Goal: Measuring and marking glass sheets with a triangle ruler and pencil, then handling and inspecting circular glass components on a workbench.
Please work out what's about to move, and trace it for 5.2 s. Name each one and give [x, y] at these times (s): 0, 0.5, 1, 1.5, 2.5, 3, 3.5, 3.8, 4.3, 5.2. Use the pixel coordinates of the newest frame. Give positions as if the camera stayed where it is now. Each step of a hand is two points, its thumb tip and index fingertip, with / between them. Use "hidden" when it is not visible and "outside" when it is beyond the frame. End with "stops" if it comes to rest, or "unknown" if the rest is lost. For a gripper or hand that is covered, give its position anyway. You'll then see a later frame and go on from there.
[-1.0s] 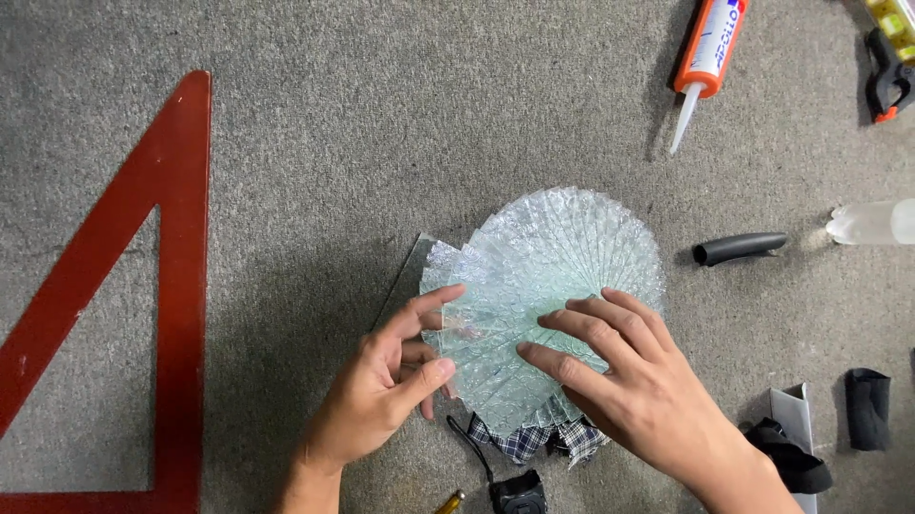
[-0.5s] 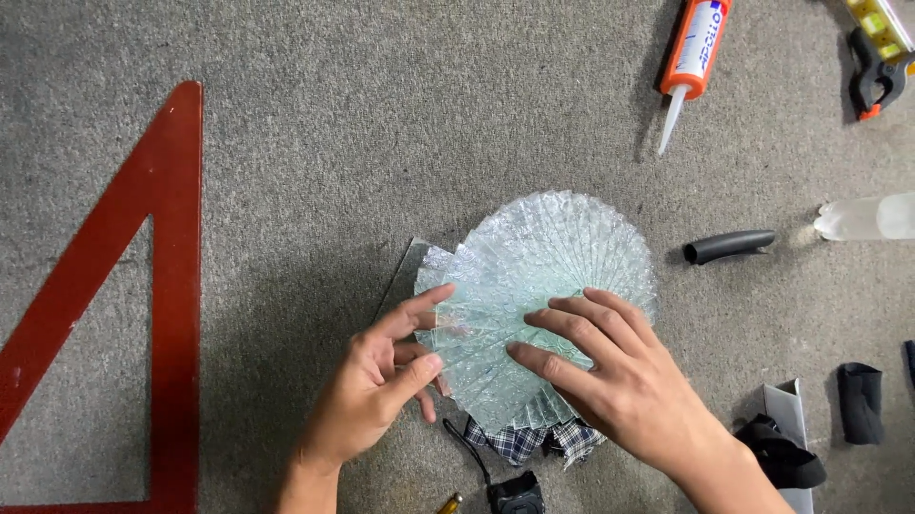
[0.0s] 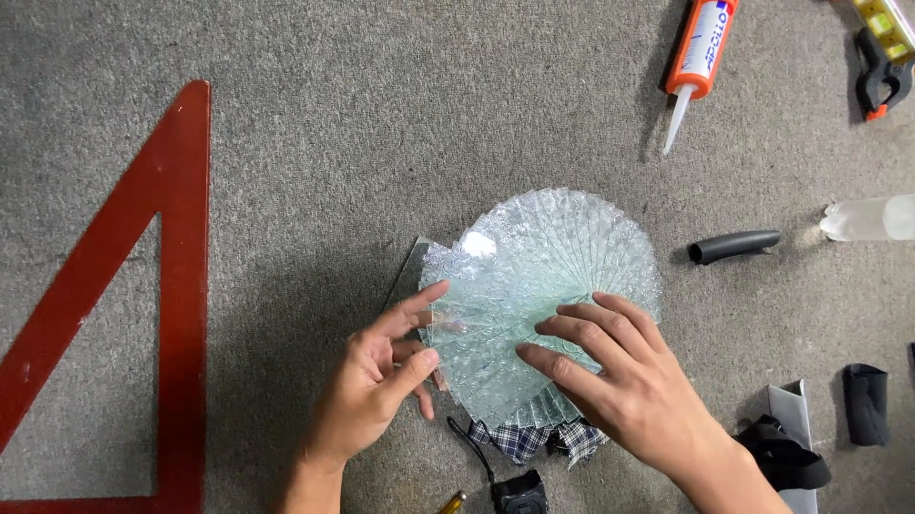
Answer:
spiral stack of textured glass sheets: [540, 308] [542, 308] [541, 307] [540, 308] [541, 307] [543, 310] [539, 308] [534, 304] [553, 293] [537, 301]
left hand: [439, 356]/[445, 286] [453, 376]/[444, 288] [455, 384]/[443, 284] [454, 385]/[441, 286] [444, 364]/[442, 288] [438, 365]/[440, 292] [427, 357]/[429, 288] [389, 301]/[393, 268] [413, 295]/[428, 263] [418, 296]/[425, 262]
right hand: [551, 367]/[522, 348] [545, 360]/[519, 341] [547, 361]/[516, 347] [574, 379]/[575, 319] [641, 340]/[642, 332] [643, 337]/[650, 331] [639, 336]/[645, 327] [639, 336]/[627, 322] [651, 330]/[646, 326] [630, 348]/[654, 333]

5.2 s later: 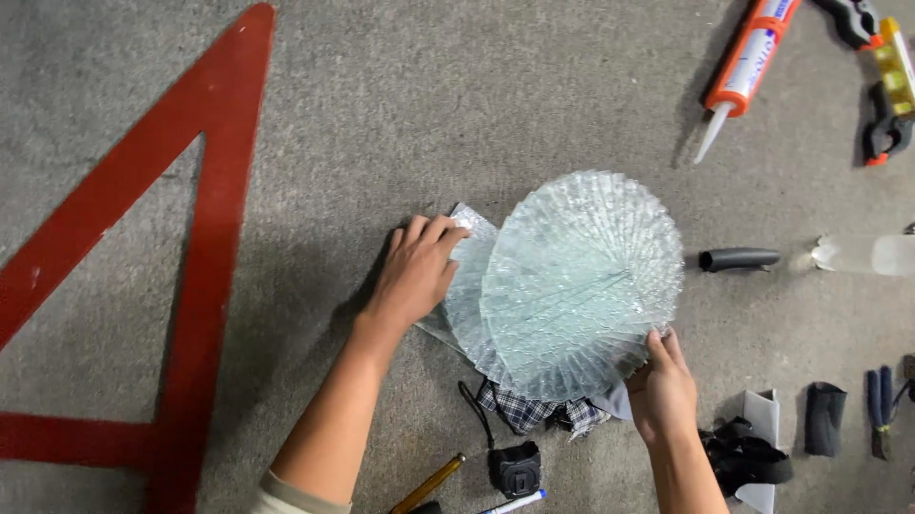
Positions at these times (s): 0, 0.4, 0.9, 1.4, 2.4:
left hand: [456, 264]/[467, 233] [452, 267]/[467, 232] [455, 268]/[469, 231] [457, 268]/[471, 232] [456, 310]/[458, 268]
right hand: [650, 341]/[668, 332] [650, 342]/[665, 336] [659, 341]/[664, 335] [659, 341]/[662, 332] [672, 343]/[654, 321]

